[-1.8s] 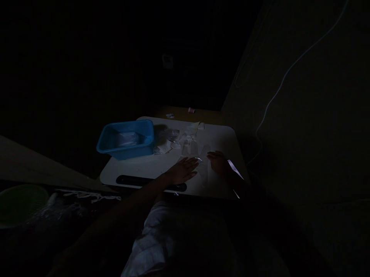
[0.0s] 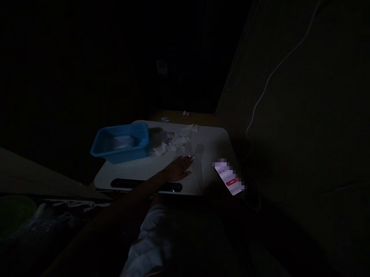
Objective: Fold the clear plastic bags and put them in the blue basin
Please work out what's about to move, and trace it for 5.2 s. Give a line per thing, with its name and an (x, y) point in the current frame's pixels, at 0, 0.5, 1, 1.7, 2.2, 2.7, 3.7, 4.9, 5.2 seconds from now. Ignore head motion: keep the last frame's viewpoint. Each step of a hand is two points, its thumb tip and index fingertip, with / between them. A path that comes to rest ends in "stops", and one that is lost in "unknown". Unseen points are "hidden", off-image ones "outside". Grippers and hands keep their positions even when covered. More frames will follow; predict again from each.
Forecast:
left hand: (190, 173)/(193, 161) (192, 176)/(194, 164) (192, 177)/(194, 164) (192, 178)/(194, 164) (193, 178)/(193, 166) (193, 178)/(194, 165) (191, 178)/(193, 165) (192, 174)/(194, 162) (186, 167)/(191, 162)
right hand: (209, 192)/(201, 190) (201, 167)/(194, 163) (203, 155)/(197, 152) (195, 151)/(186, 149) (184, 156)/(175, 156) (181, 150)/(171, 148) (205, 158)/(196, 152) (203, 165)/(194, 161) (203, 169)/(195, 166)

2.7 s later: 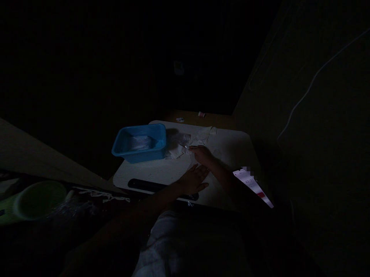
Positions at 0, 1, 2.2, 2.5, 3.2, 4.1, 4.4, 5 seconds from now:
left hand: (208, 184)/(209, 170) (207, 184)/(209, 170) (208, 181)/(210, 168) (202, 172)/(207, 167) (192, 168)/(195, 160) (193, 162)/(194, 155) (189, 159)/(192, 151) (193, 189)/(200, 175)
right hand: (196, 153)/(186, 150) (222, 163)/(212, 156) (220, 171)/(210, 165) (219, 175)/(211, 171) (219, 174)/(211, 170) (219, 175)/(211, 171) (219, 175)/(211, 171) (224, 184)/(214, 176)

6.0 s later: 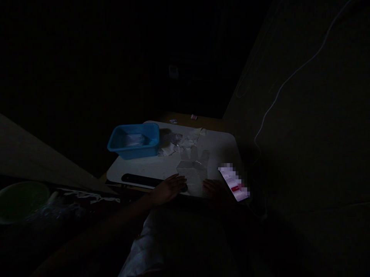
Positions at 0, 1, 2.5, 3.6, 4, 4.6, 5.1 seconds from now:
left hand: (181, 191)/(188, 187) (182, 177)/(186, 166) (188, 179)/(195, 174) (188, 180)/(195, 175) (192, 165)/(193, 161) (187, 170)/(184, 160) (182, 172)/(186, 162)
right hand: (206, 198)/(201, 187) (205, 182)/(198, 179) (208, 178)/(202, 176) (209, 178)/(203, 177) (209, 169)/(206, 170) (207, 167)/(206, 168) (213, 171)/(212, 164)

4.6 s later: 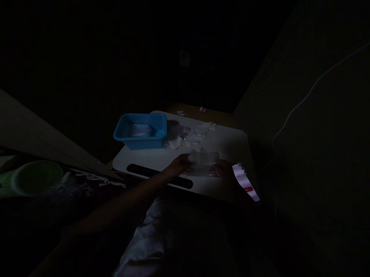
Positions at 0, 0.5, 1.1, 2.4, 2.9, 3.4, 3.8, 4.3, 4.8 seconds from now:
clear plastic glove: (203, 162) (204, 162) (204, 163) (204, 167) (205, 168) (206, 166) (206, 168) (207, 168) (211, 171)
left hand: (193, 166)/(191, 155) (187, 167)/(192, 157) (190, 170)/(193, 165) (185, 174)/(190, 168) (187, 174)/(190, 169) (192, 174)/(196, 168) (195, 176)/(198, 173) (193, 174)/(196, 170) (200, 174)/(203, 171)
right hand: (213, 165)/(212, 165) (220, 168)/(219, 161) (219, 169)/(215, 168) (220, 177)/(218, 171) (219, 179)/(216, 171) (217, 176)/(216, 170) (219, 179)/(219, 171) (221, 178)/(221, 173) (225, 181)/(223, 176)

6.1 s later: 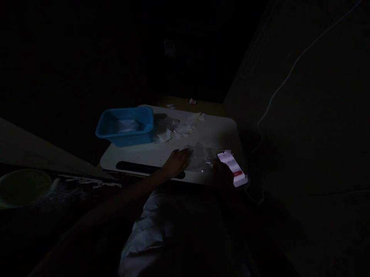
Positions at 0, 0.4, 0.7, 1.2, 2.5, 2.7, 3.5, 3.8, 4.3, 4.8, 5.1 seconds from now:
right hand: (214, 166)/(211, 163) (213, 164)/(209, 161) (210, 164)/(207, 161) (211, 165)/(208, 162) (205, 148)/(203, 144) (201, 148)/(201, 144) (203, 150)/(204, 147) (204, 151)/(206, 146) (208, 149)/(208, 145) (206, 155)/(205, 152) (206, 159)/(204, 157)

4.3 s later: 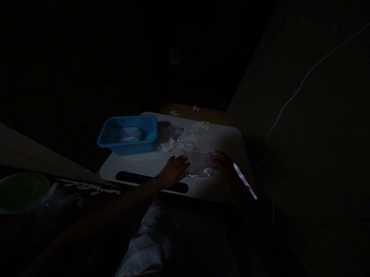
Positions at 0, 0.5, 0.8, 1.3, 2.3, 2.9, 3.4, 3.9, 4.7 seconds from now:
right hand: (212, 160)/(212, 155) (210, 166)/(210, 162) (210, 170)/(208, 167) (213, 168)/(213, 162) (207, 170)/(207, 160) (215, 170)/(212, 164) (213, 168)/(212, 161) (211, 161)/(210, 158) (210, 154)/(210, 153)

